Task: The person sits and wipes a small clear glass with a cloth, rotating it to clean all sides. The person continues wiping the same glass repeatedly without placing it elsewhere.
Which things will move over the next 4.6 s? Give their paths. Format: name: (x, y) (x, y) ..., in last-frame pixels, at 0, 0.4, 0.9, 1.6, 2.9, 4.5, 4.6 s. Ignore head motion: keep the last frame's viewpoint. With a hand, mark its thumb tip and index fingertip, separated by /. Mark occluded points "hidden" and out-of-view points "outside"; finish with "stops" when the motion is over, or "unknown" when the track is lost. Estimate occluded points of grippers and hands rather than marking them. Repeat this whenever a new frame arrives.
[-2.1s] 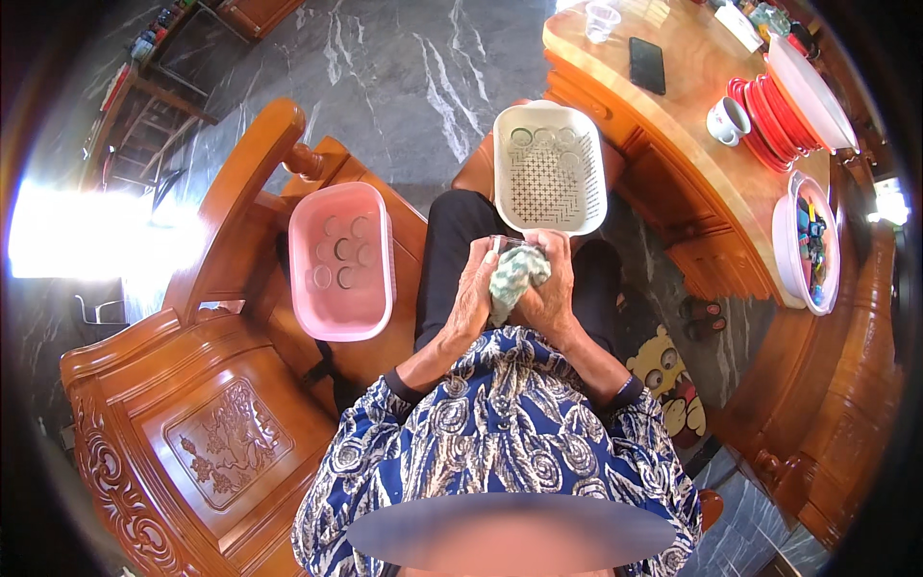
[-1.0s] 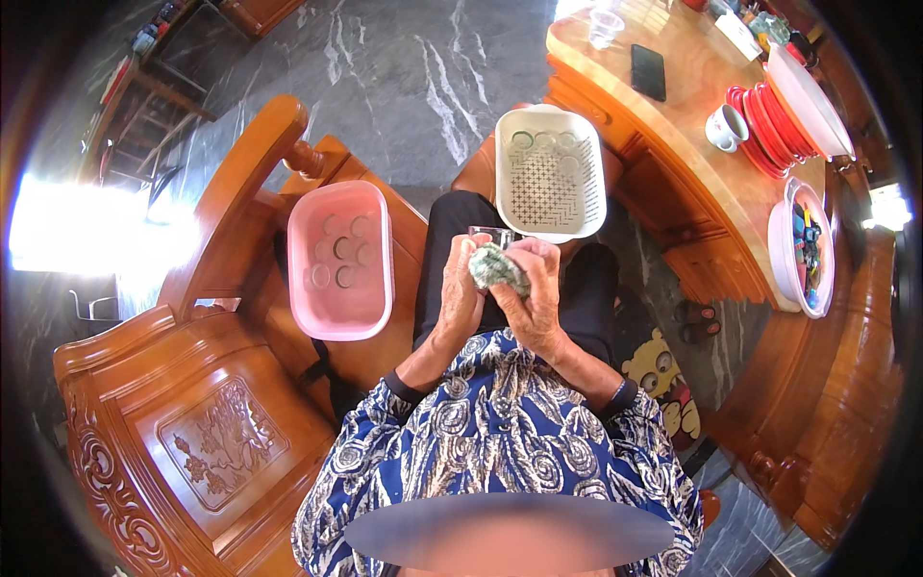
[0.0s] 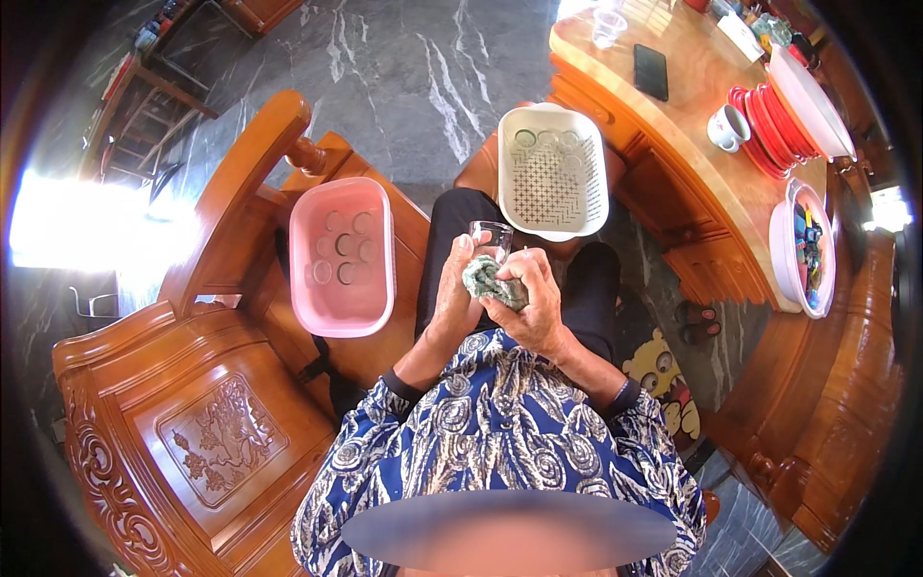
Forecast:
small clear glass: (490, 244) (490, 264) stops
green and white cloth: (493, 283) (517, 234) (511, 247) (514, 246) (511, 247) (533, 254) (529, 252)
left hand: (459, 238)/(487, 237) (475, 249)/(502, 247) (469, 246)/(489, 245) (474, 248)/(489, 246) (471, 243)/(491, 249) (456, 244)/(491, 244) (458, 244)/(490, 244)
right hand: (487, 297)/(503, 273) (514, 241)/(530, 229) (512, 258)/(518, 233) (503, 252)/(521, 236) (502, 254)/(518, 238) (553, 224)/(533, 218) (544, 228)/(531, 217)

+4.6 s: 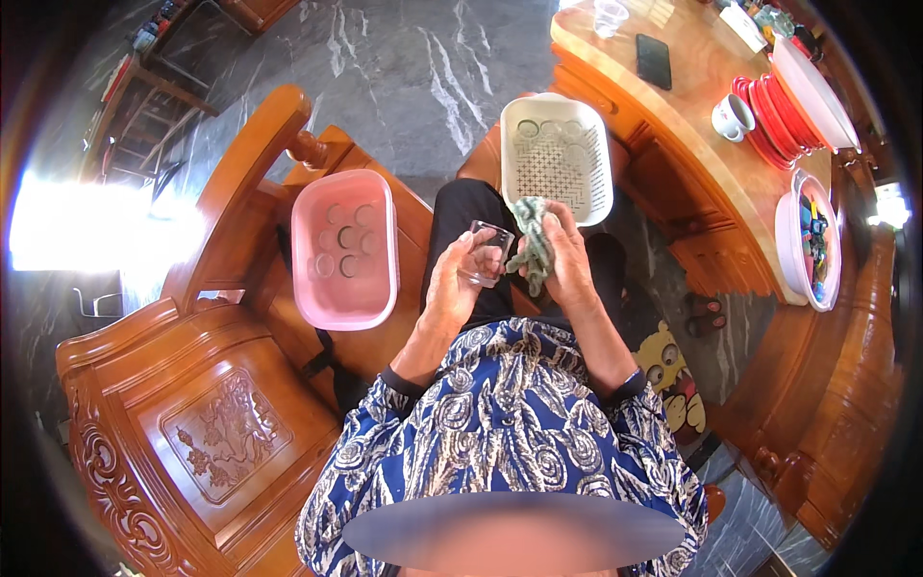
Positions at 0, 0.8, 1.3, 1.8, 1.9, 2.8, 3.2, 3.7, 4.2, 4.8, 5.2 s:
green and white cloth: (532, 242) (520, 234) (530, 241) (489, 274) (495, 261) (486, 271) (529, 225) (507, 249) (512, 238) (485, 270) (499, 255)
left hand: (460, 235)/(493, 235) (465, 236)/(496, 240) (464, 230)/(497, 235) (462, 230)/(479, 233) (465, 232)/(481, 233) (452, 227)/(474, 225) (470, 239)/(494, 239) (462, 234)/(485, 229) (458, 233)/(487, 236) (458, 231)/(482, 229) (457, 230)/(483, 227)
right hand: (547, 218)/(534, 206) (510, 239)/(525, 228) (534, 231)/(537, 218) (480, 286)/(489, 261) (487, 269)/(497, 246) (477, 284)/(487, 259) (523, 222)/(535, 210) (498, 254)/(510, 233) (504, 243)/(518, 222) (479, 278)/(489, 253) (491, 259)/(505, 237)

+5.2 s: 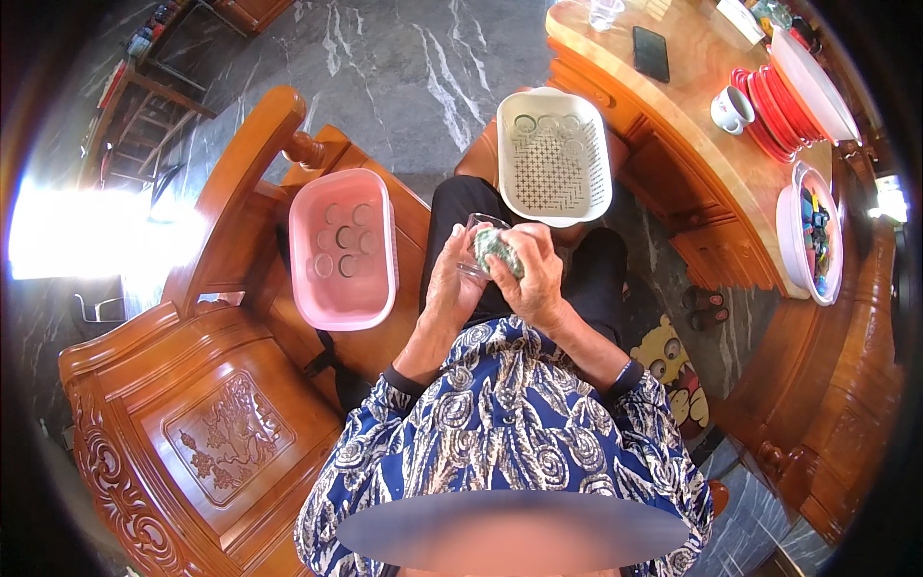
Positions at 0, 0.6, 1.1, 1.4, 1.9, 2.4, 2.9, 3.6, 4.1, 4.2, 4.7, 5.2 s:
green and white cloth: (498, 252) (536, 231) (477, 281) (491, 261) (515, 238) (480, 277) (528, 228) (485, 271) (522, 233) (533, 227) (496, 264) (516, 239)
left hand: (455, 227)/(482, 224) (453, 232)/(492, 230) (453, 229)/(482, 224) (460, 232)/(485, 226) (463, 234)/(495, 238) (449, 228)/(479, 234) (457, 232)/(494, 239) (457, 229)/(484, 226) (456, 235)/(495, 236) (457, 233)/(497, 233) (457, 233)/(482, 228) (461, 236)/(496, 239)
right hand: (490, 256)/(503, 233) (530, 227)/(542, 214) (471, 289)/(480, 264) (484, 263)/(496, 241) (510, 239)/(524, 221) (474, 283)/(485, 261) (524, 226)/(537, 212) (476, 278)/(488, 256) (515, 231)/(530, 216) (525, 223)/(539, 210) (486, 268)/(496, 246) (506, 242)/(520, 223)

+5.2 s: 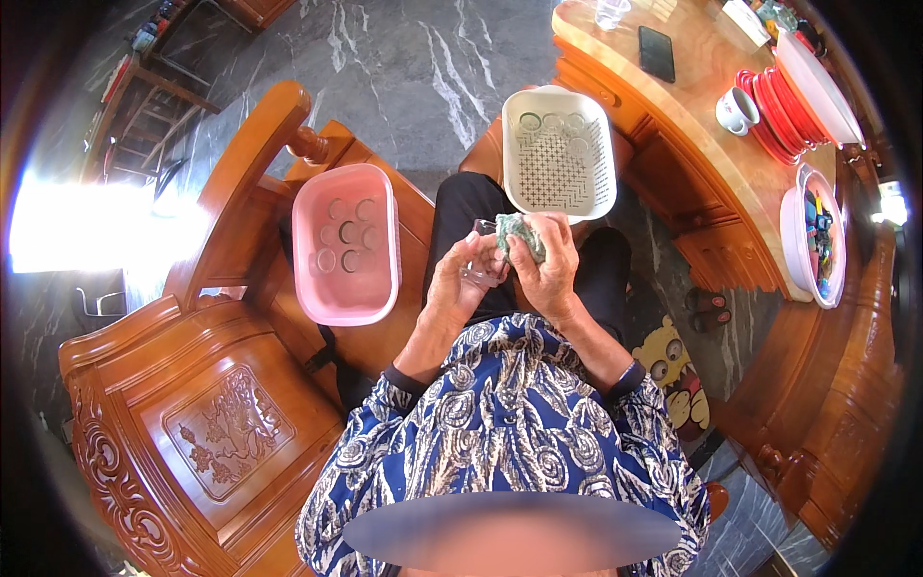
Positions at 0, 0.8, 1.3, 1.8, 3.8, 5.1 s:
green and white cloth: (519, 237) (497, 264) (542, 232) (482, 280) (518, 244) (488, 279)
right hand: (509, 240)/(523, 221) (491, 267)/(503, 245) (533, 227)/(546, 214) (472, 288)/(484, 265) (507, 246)/(520, 228) (480, 286)/(487, 264)

